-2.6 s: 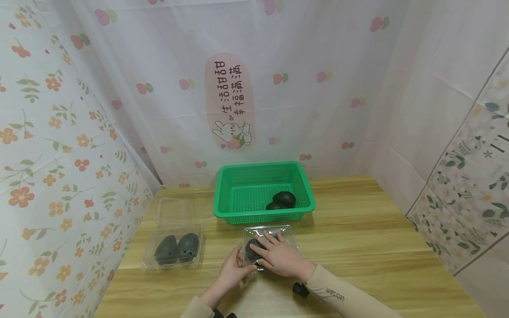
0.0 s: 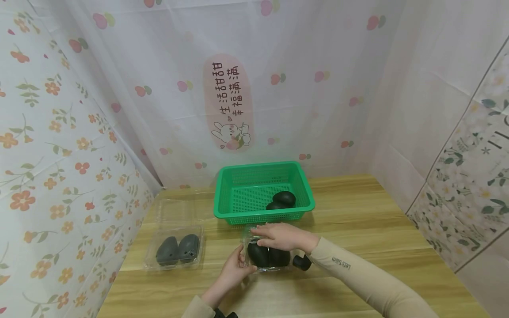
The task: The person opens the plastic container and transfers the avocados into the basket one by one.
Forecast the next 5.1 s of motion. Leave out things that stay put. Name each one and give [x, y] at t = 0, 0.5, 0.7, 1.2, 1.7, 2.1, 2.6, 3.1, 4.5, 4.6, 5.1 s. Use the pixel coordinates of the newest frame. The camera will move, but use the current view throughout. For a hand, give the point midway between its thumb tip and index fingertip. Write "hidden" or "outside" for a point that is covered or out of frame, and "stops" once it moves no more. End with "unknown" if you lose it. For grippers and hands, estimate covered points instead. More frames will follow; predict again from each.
dark green avocado: [278, 257] [278, 257] [278, 257] [278, 257] [277, 261] [277, 264] [277, 269] [275, 271] [266, 273] [265, 273] [259, 270]
left hand: [251, 258] [251, 258] [251, 258] [249, 258] [248, 258] [246, 258] [247, 258] [246, 257] [240, 245] [240, 244] [237, 240]
right hand: [257, 238] [259, 233] [259, 232] [261, 225] [266, 219] [270, 217] [276, 218] [282, 217] [296, 218] [297, 218] [303, 224]

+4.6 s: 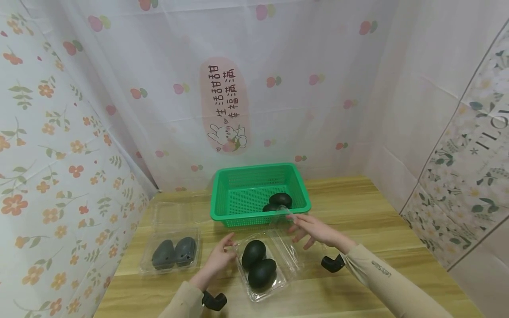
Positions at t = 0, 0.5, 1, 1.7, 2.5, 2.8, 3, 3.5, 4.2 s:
dark green avocado: [262, 275] [256, 271] [252, 270] [248, 265] stops
dark green avocado: [254, 254] [252, 251] [249, 248] [246, 245] stops
left hand: [237, 245] [234, 242] [236, 240] [234, 236] [233, 234] [233, 234] [233, 233] [229, 232] [229, 243]
right hand: [293, 219] [299, 225] [304, 233] [308, 245] [307, 247] [306, 246] [306, 247] [309, 243] [309, 244]

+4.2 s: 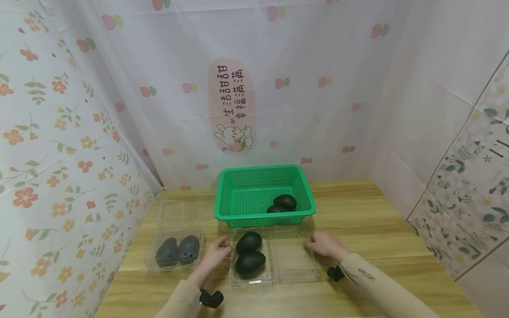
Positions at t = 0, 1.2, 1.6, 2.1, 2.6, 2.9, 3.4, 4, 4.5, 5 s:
right hand: [313, 247] [309, 241] [291, 245] [271, 244] [256, 254] [250, 258] [247, 262] [246, 268] stops

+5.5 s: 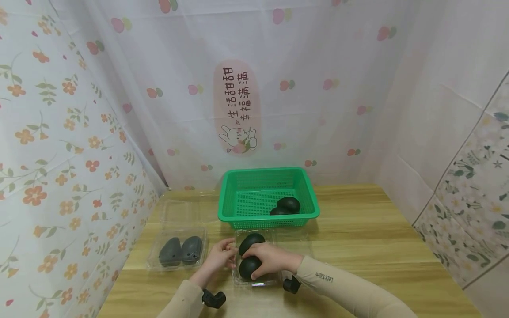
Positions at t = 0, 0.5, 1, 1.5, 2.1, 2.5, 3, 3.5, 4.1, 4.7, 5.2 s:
dark green avocado: [252, 267] [253, 266] [254, 263] [255, 261] [256, 255] [256, 250] [258, 241] [258, 236] [258, 227] [259, 217] [258, 212]
right hand: [249, 269] [250, 268] [251, 265] [253, 262] [254, 257] [254, 252] [255, 244] [255, 239] [257, 227] [256, 218] [256, 213]

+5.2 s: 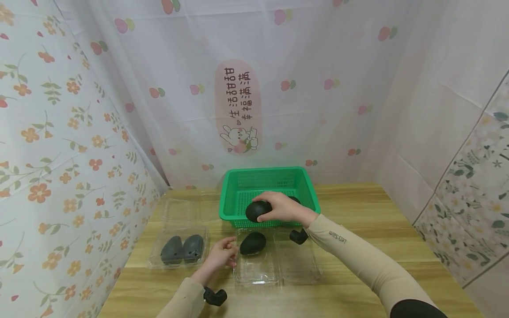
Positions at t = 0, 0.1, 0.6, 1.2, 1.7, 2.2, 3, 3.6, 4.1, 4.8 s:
dark green avocado: [259, 211] [259, 210] [258, 205] [258, 202] [257, 201] [258, 202] [258, 204] [259, 205] [259, 206] [259, 210]
right hand: [257, 211] [256, 210] [256, 206] [256, 201] [255, 200] [256, 200] [256, 203] [258, 204] [258, 205] [257, 209]

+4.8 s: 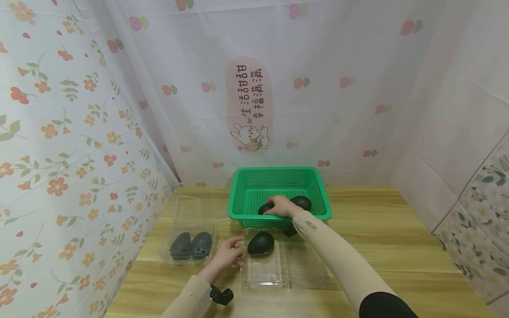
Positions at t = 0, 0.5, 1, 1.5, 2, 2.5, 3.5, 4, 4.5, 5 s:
right hand: [266, 209] [268, 211] [269, 211] [268, 212] [269, 211] [269, 207] [266, 218] [261, 232] [257, 241] [256, 246]

